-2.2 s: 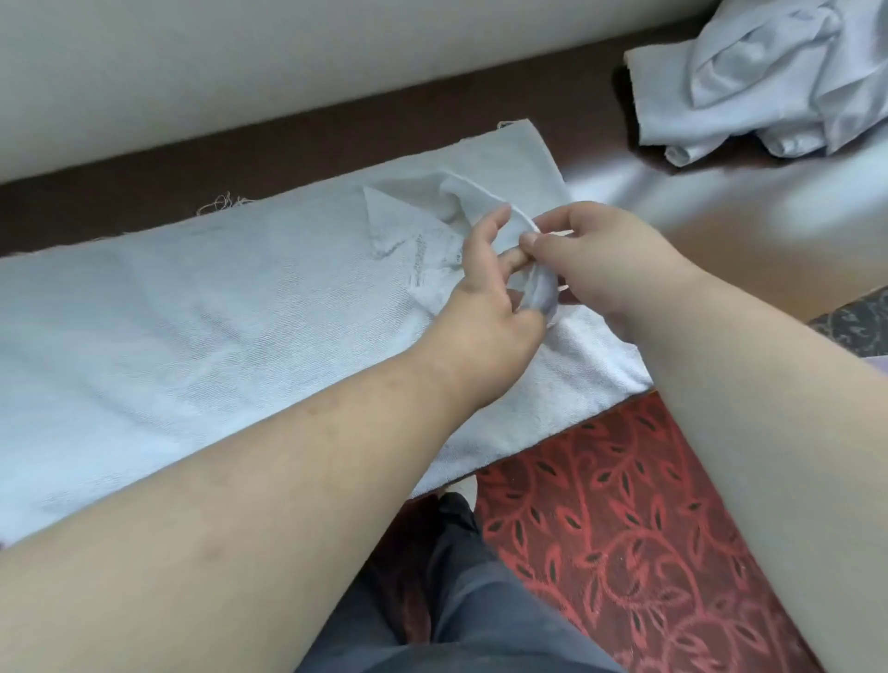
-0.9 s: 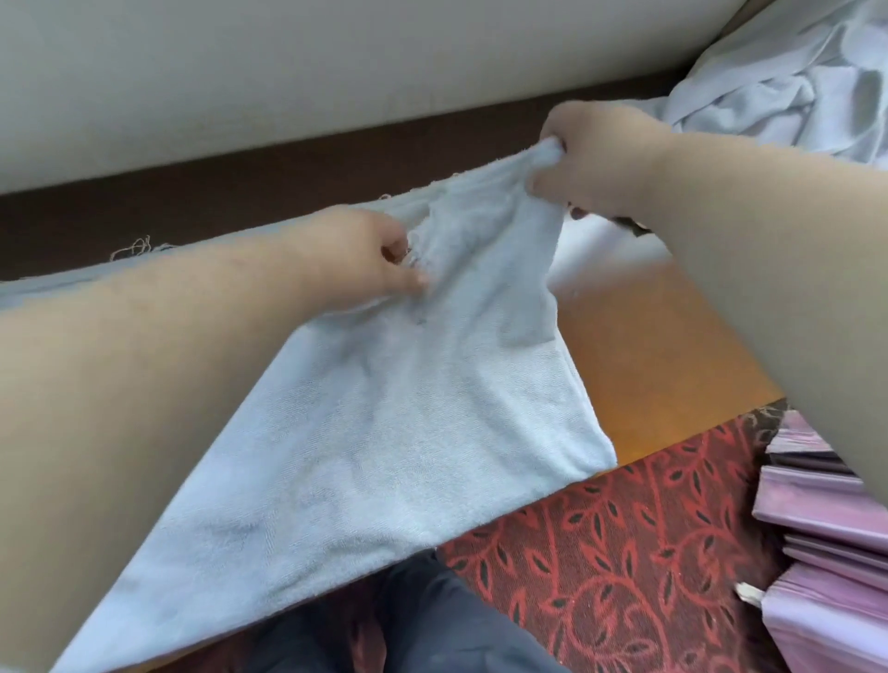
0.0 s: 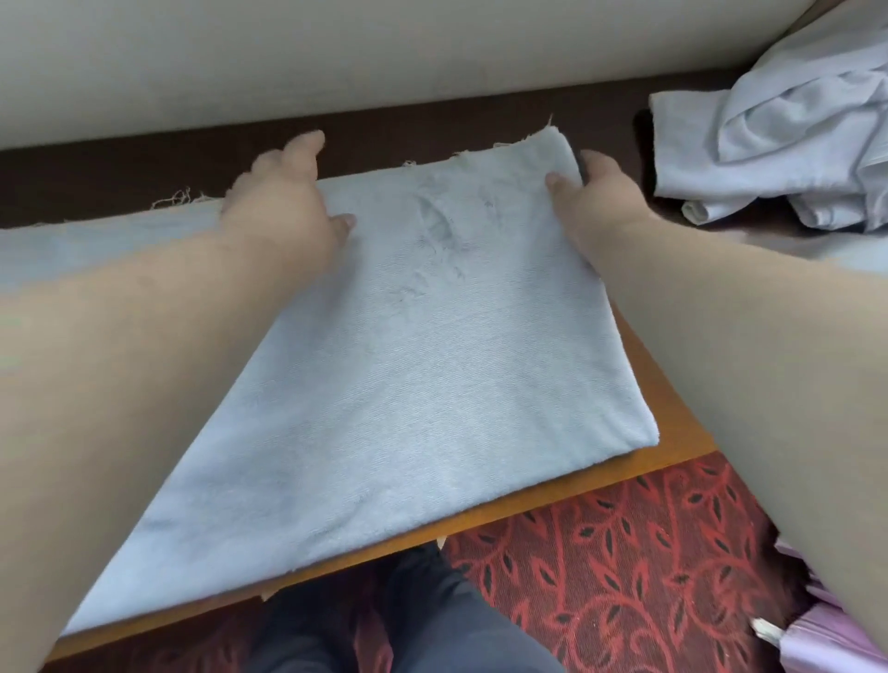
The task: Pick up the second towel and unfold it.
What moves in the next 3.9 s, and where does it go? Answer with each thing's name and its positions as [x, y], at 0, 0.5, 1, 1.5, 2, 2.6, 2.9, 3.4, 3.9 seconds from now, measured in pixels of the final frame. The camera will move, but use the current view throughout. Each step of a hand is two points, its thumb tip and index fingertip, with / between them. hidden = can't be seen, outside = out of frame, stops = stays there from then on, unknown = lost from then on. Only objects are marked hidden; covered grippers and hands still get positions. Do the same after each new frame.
white terry towel: [305, 368] [267, 368] [113, 461] [107, 477] [143, 461] [137, 439] [126, 466] [161, 388] [178, 363]
left hand: [350, 216]/[315, 136] [226, 467]/[201, 377] outside outside outside outside outside [28, 527]/outside [307, 396]/[295, 318]
right hand: [554, 168]/[580, 154] [366, 339]/[378, 302] outside outside outside outside outside [218, 397]/[260, 315] [439, 342]/[479, 279]

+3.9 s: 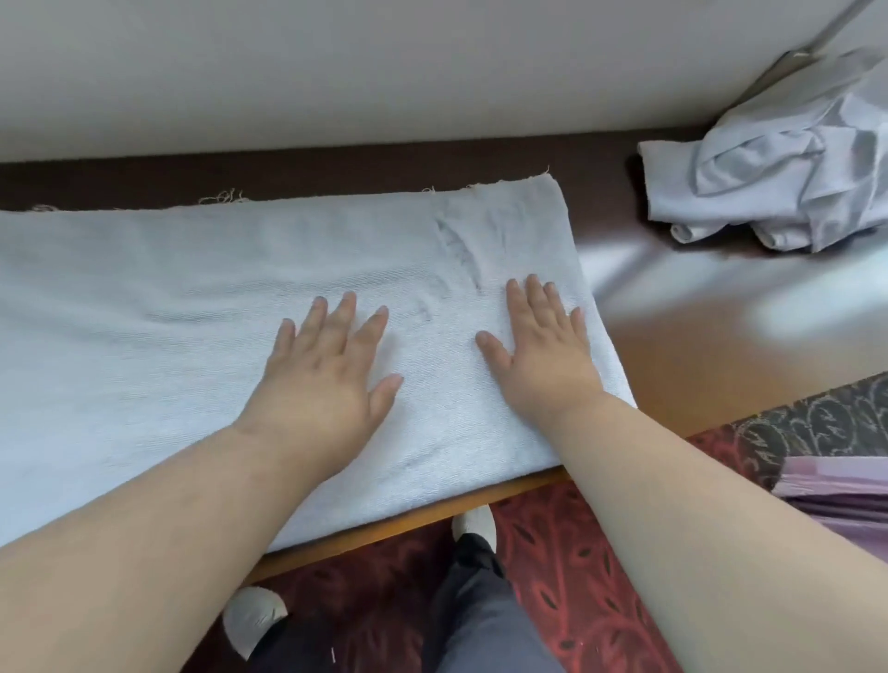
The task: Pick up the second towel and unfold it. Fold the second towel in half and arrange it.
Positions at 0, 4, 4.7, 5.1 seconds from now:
white terry towel: [264, 340] [168, 358] [237, 402] [256, 400]
left hand: [383, 367]/[368, 303] [22, 229]/outside [230, 395]/[255, 368] [41, 334]/outside
right hand: [485, 329]/[515, 278] outside [284, 428]/[318, 393] [315, 277]/[321, 240]

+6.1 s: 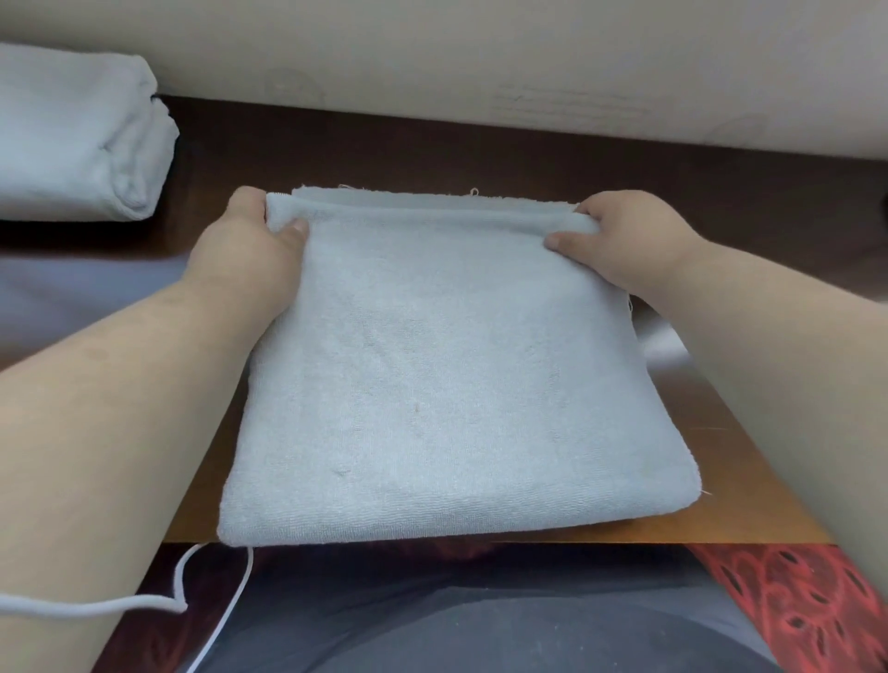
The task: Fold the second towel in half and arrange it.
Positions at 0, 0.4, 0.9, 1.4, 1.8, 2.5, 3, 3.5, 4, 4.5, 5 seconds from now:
white terry towel: [451, 361] [460, 327] [454, 329] [462, 333] [472, 318] [473, 326] [509, 374] [474, 285] [470, 287] [474, 278] [454, 282]
left hand: [296, 212]/[269, 214] [306, 149]/[294, 149] [420, 330]/[407, 261] [440, 437]/[421, 352] [414, 384]/[412, 316] [306, 480]/[306, 413] [247, 437]/[212, 344] [312, 176]/[276, 188] [314, 243]/[312, 232] [293, 247]/[258, 239] [425, 250]/[400, 195]
right hand: [545, 235]/[567, 220] [580, 166]/[602, 177] [477, 269]/[492, 215] [526, 414]/[548, 333] [520, 397]/[539, 318] [627, 477]/[615, 393] [745, 442]/[781, 364] [654, 191]/[665, 211] [639, 247]/[667, 237] [659, 208]/[683, 212] [489, 256]/[493, 205]

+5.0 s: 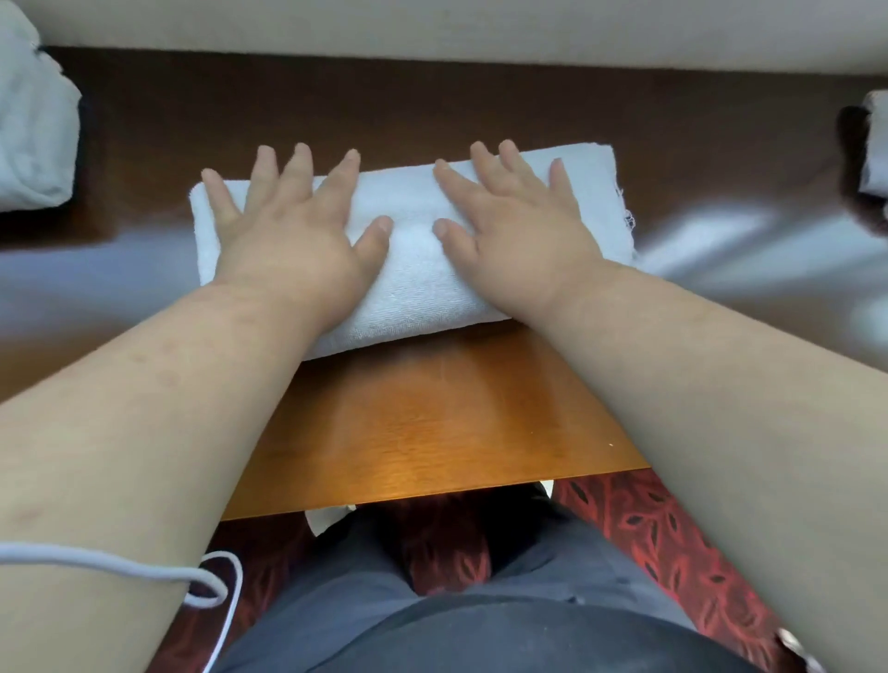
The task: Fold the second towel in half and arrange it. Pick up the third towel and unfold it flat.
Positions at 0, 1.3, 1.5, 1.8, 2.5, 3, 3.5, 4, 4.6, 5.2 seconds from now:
white terry towel: [413, 247] [414, 247] [417, 254] [422, 265] outside outside [58, 36] [168, 151] [182, 182] [182, 182]
left hand: [379, 217]/[345, 155] [289, 213]/[222, 168] [252, 222]/[190, 286] [247, 250]/[269, 290] unknown
right hand: [446, 217]/[447, 159] [529, 209]/[563, 162] [552, 201]/[594, 209] [546, 222]/[551, 240] unknown

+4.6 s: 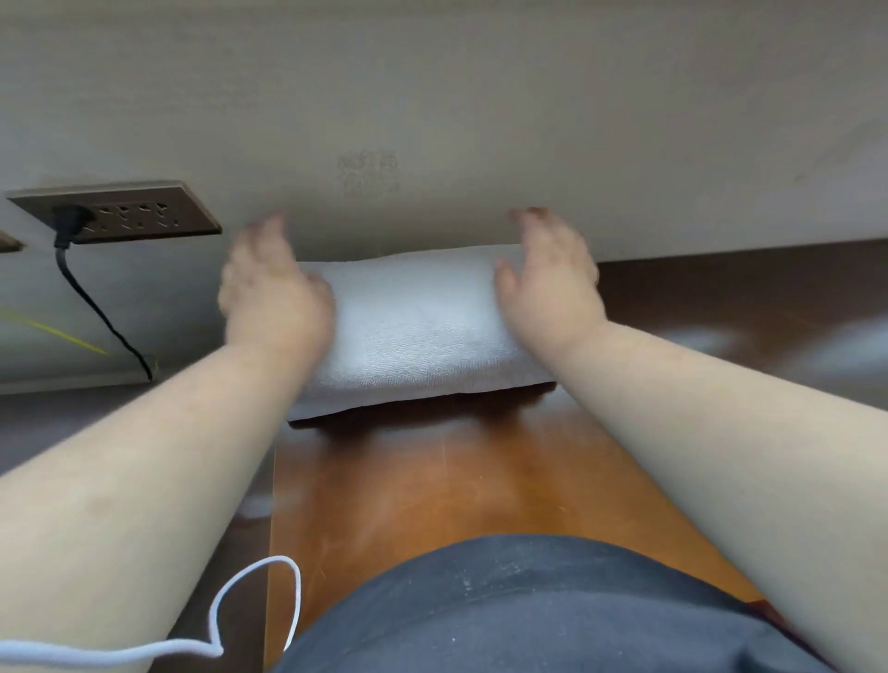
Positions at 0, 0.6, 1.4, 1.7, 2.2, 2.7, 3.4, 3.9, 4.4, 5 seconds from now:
left hand: [311, 274]/[274, 220] [366, 295]/[329, 257] outside unknown
right hand: [500, 257]/[517, 211] [461, 298]/[493, 249] outside outside unknown

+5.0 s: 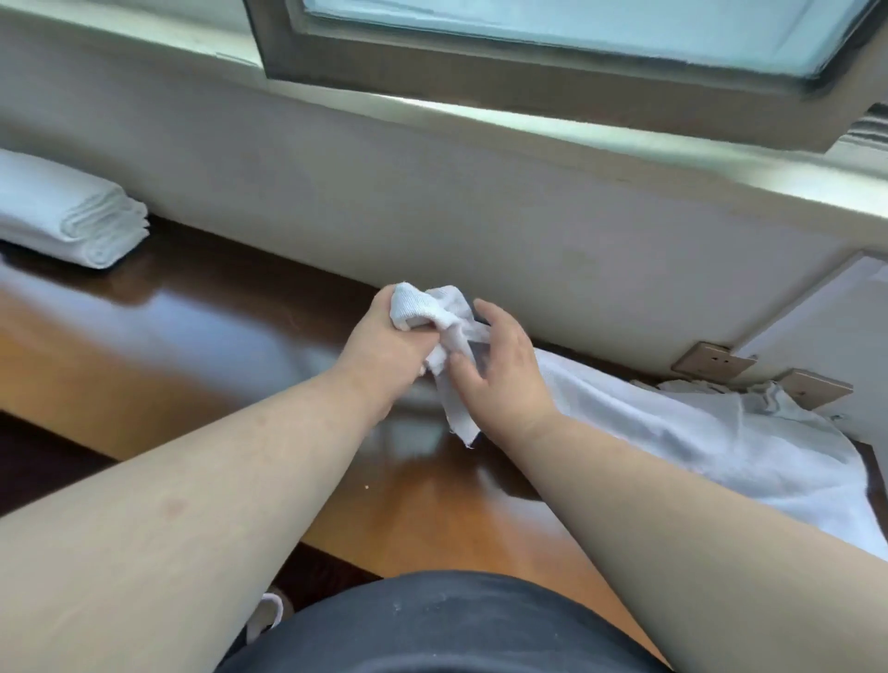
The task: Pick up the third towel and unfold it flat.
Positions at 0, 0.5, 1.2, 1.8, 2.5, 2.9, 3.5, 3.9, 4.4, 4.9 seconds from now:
thin white towel: [597, 402] [242, 354] [138, 316] [217, 238] [230, 357] [245, 363] [312, 403] [317, 359] [277, 379] [266, 374]
left hand: [444, 327]/[434, 313] [128, 302]/[114, 284] outside [29, 150]/[39, 137] [46, 352]/[100, 356] [158, 367]/[192, 361] [384, 384]/[411, 358] [369, 387]/[393, 357] [177, 368]/[195, 335] [175, 296]/[182, 267]
right hand: [452, 350]/[473, 311] [268, 353]/[262, 354] [224, 309]/[218, 311] [344, 215]/[346, 212] [272, 443]/[285, 426] [256, 475]/[283, 462] [274, 494]/[341, 472] [286, 466]/[340, 458] [189, 399]/[231, 376] [158, 393]/[201, 364]

